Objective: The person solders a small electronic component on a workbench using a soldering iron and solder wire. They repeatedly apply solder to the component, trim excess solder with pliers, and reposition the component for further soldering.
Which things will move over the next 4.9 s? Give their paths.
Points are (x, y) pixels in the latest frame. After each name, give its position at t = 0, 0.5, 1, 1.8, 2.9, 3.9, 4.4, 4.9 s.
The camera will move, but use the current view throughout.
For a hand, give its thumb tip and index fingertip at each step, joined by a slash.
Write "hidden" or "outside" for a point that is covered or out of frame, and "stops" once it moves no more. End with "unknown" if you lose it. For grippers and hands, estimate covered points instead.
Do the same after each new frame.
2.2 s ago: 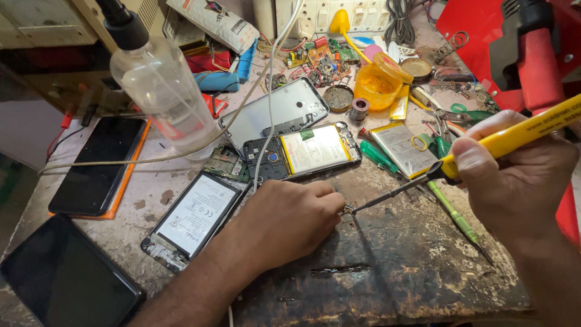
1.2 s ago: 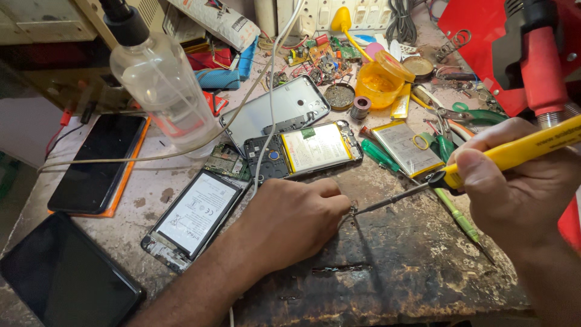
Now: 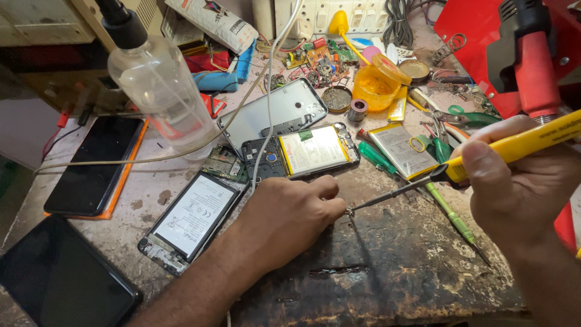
yellow soldering iron: (456, 169) (450, 168) (450, 161) (450, 162) (447, 162) (459, 158) (456, 162) (462, 158)
left hand: (326, 213)/(324, 216) (327, 214)/(325, 215) (329, 220)/(329, 217) (326, 220)/(326, 217) (331, 224)/(323, 223) (326, 215)/(319, 214) stops
right hand: (471, 142)/(466, 153) (465, 139)/(462, 151) (460, 131)/(458, 140) (462, 131)/(459, 143) (457, 134)/(453, 149) (475, 129)/(469, 140) (471, 132)/(463, 144) (477, 130)/(469, 145)

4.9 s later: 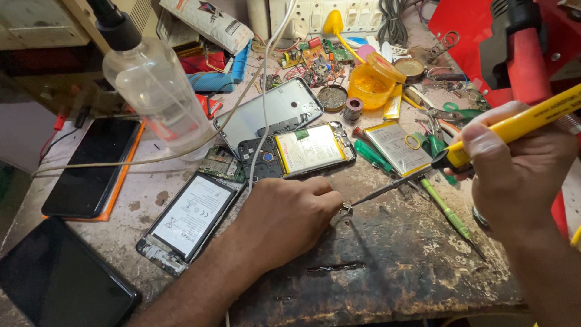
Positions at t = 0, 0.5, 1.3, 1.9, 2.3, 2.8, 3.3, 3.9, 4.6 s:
yellow soldering iron: (458, 154) (447, 159) (451, 159) (447, 162) (444, 171) (444, 171) stops
left hand: (328, 213)/(323, 212) (329, 212)/(323, 212) (325, 214)/(323, 215) (324, 213)/(321, 215) (332, 216)/(318, 209) (327, 205)/(323, 201) (329, 205)/(324, 199) stops
right hand: (471, 127)/(463, 141) (460, 133)/(456, 144) (467, 132)/(463, 143) (461, 134)/(457, 147) (454, 143)/(460, 149) (454, 144)/(460, 155) (454, 146)/(459, 152) (460, 143)/(464, 152) (456, 140)/(458, 151)

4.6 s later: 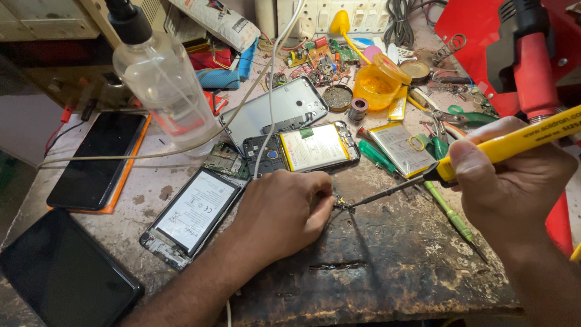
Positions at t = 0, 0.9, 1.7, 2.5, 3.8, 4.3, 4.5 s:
yellow soldering iron: (447, 169) (443, 168) (498, 150) (487, 133) (488, 103) (486, 111) (488, 110)
small circuit board: (341, 204) (340, 204) (341, 194) (350, 190) (341, 192) stops
left hand: (331, 201)/(328, 196) (332, 198)/(326, 195) (328, 191)/(328, 187) (336, 200)/(337, 194) (323, 151)/(323, 148) (320, 87)/(316, 89) (323, 89)/(319, 89)
right hand: (460, 143)/(461, 154) (456, 138)/(456, 148) (532, 123)/(519, 138) (515, 154)/(505, 126) (474, 132)/(497, 108) (474, 131)/(516, 111) (482, 126)/(515, 107)

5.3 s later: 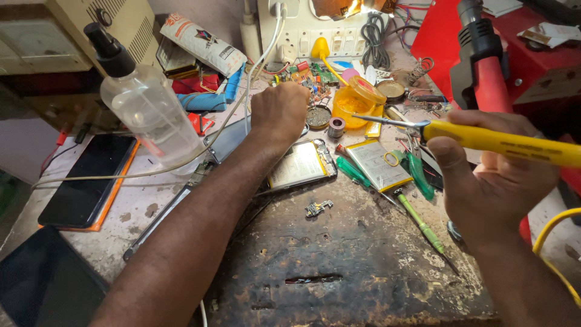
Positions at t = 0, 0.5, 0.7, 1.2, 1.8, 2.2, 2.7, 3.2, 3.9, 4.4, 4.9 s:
yellow soldering iron: (433, 132) (386, 76) (384, 79) (369, 86) (365, 86) (375, 79) (455, 114) (433, 144) (413, 151) stops
left hand: (297, 97)/(301, 105) (309, 100)/(309, 104) (306, 98)/(309, 102) (300, 96)/(302, 105) (300, 97)/(302, 103) (309, 101)/(310, 103) (303, 210)/(303, 208) (318, 213)/(315, 209) (317, 218)/(316, 215) stops
right hand: (432, 137)/(455, 122) (378, 70)/(385, 68) (377, 72)/(385, 69) (359, 82)/(367, 76) (353, 84)/(361, 78) (370, 69)/(378, 68) (468, 91)/(462, 103) (437, 118)/(447, 123) (415, 129)/(426, 131) (413, 128)/(421, 128) (410, 128)/(418, 131)

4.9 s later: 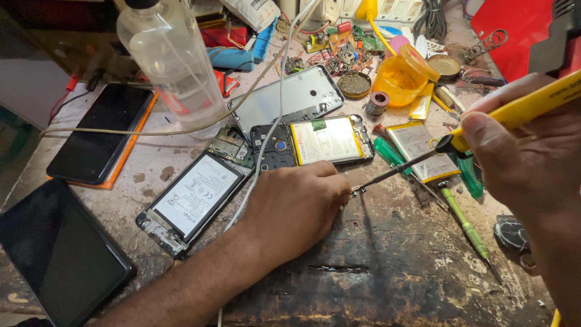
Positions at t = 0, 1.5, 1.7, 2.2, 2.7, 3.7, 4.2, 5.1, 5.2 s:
left hand: (340, 197)/(339, 199) (344, 200)/(327, 206) (345, 200)/(328, 204) (343, 202)/(330, 203) (343, 204)/(329, 202) (340, 201)/(328, 200) (341, 204)/(331, 204) (344, 196)/(330, 197) (345, 196)/(330, 198)
right hand: (470, 112)/(476, 116) (467, 108)/(473, 112) (467, 109)/(473, 113) (466, 106)/(471, 113) (465, 107)/(469, 116) (464, 105)/(470, 116) (462, 106)/(469, 116) (459, 103)/(463, 114) (460, 103)/(464, 113)

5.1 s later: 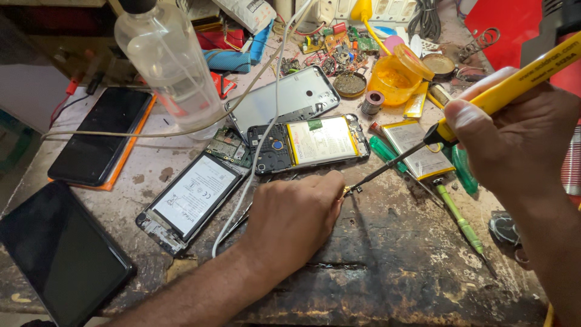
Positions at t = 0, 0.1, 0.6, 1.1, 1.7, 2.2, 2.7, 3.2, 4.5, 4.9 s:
yellow soldering iron: (448, 130) (447, 130) (446, 130) (471, 128) (482, 122) (473, 124) (510, 91) (398, 147) (473, 80) (546, 117)
left hand: (342, 195)/(327, 196) (342, 195)/(328, 197) (341, 198)/(330, 195) (331, 201)/(323, 192) (341, 198)/(338, 193) (335, 188)/(333, 188) (317, 162)/(323, 177) (325, 167)/(332, 182) (335, 182)/(336, 177) (338, 188)/(336, 188)
right hand: (453, 101)/(458, 112) (454, 101)/(458, 111) (454, 101)/(457, 112) (482, 101)/(482, 108) (496, 97)/(494, 105) (485, 98)/(486, 108) (527, 101)/(517, 91) (367, 194)/(395, 164) (457, 105)/(475, 75) (526, 92)/(534, 90)

